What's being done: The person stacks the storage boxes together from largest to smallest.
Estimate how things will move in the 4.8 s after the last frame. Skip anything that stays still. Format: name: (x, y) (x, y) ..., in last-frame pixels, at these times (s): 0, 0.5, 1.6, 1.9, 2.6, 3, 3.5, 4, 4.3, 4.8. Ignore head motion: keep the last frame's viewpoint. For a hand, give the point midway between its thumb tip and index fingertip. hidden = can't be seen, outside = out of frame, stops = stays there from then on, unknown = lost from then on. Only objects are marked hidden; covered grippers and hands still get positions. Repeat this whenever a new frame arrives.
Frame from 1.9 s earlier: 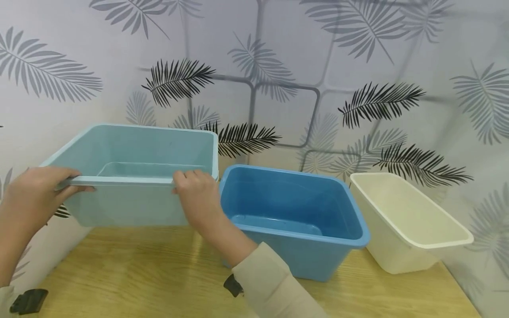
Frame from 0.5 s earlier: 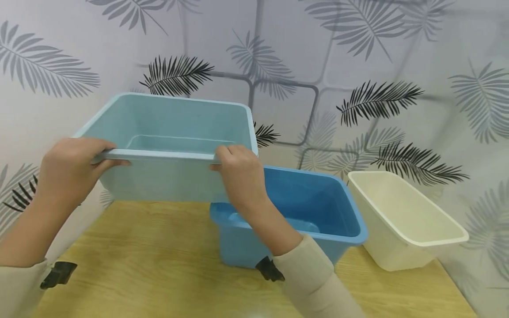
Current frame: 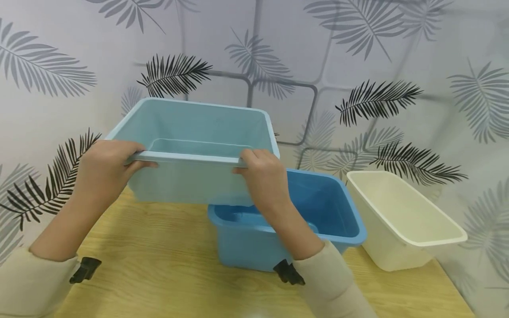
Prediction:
light blue storage box: (197, 152) (220, 154) (267, 160) (274, 162) (284, 172) (285, 176) (285, 184) (284, 188) (284, 190) (281, 194)
left hand: (159, 160) (183, 160) (230, 164) (238, 166) (249, 177) (251, 183) (253, 192) (253, 199) (253, 202) (252, 208)
right hand: (240, 168) (261, 168) (307, 174) (315, 176) (325, 187) (326, 192) (325, 202) (323, 207) (322, 212) (320, 218)

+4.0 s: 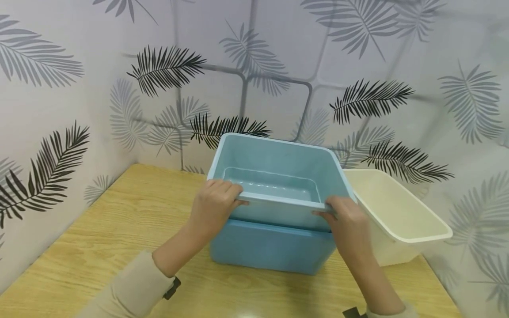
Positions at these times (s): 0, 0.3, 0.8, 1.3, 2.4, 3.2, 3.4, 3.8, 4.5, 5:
light blue storage box: (278, 185) (278, 188) (275, 191) stops
left hand: (247, 197) (247, 200) (246, 206) (246, 209) (250, 214) (249, 213) (254, 212) (281, 219) (337, 229) (370, 243)
right hand: (317, 205) (316, 210) (313, 216) (312, 220) (313, 225) (311, 224) (314, 220) (339, 215) (371, 227) (378, 232)

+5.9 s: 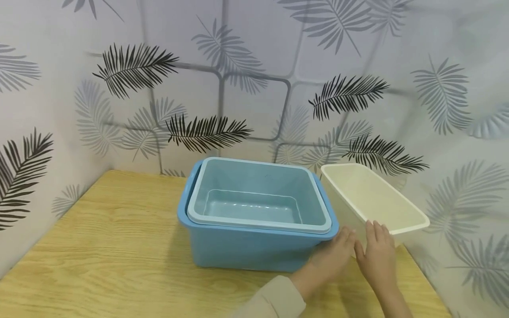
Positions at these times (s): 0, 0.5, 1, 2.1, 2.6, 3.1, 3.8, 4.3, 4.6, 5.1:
cream storage box: (370, 207) (371, 206) (372, 210) (373, 213) (375, 214) (377, 218) (379, 222) (380, 223) stops
left hand: (343, 237) (346, 237) (347, 236) (353, 230) (357, 231) (352, 231) (361, 235) (359, 238) (362, 243) (353, 234)
right hand: (354, 227) (357, 229) (367, 229) (375, 233) (373, 234) (386, 237) (399, 240) (402, 241) (406, 242) (397, 236)

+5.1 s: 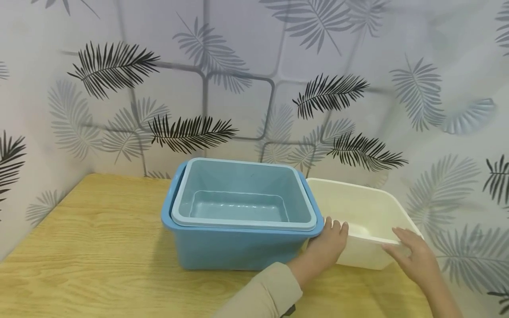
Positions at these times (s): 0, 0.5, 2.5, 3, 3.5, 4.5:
cream storage box: (360, 222) (361, 223) (391, 195) (402, 180) (386, 177) (336, 167)
left hand: (337, 230) (329, 234) (348, 189) (351, 172) (338, 165) (287, 160)
right hand: (379, 230) (384, 240) (430, 209) unknown

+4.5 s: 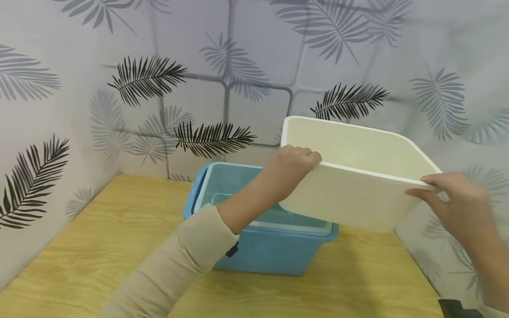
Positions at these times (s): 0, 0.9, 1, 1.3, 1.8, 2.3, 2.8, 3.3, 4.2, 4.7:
cream storage box: (354, 172) (313, 165) (309, 164) (297, 163) (282, 165) (277, 172) (272, 179) (269, 184) (264, 190) (262, 191)
left hand: (305, 164) (270, 160) (266, 159) (256, 159) (245, 161) (239, 170) (236, 180) (234, 189) (231, 202) (230, 204)
right hand: (404, 185) (359, 175) (355, 174) (344, 172) (332, 174) (323, 182) (317, 192) (312, 201) (303, 212) (302, 213)

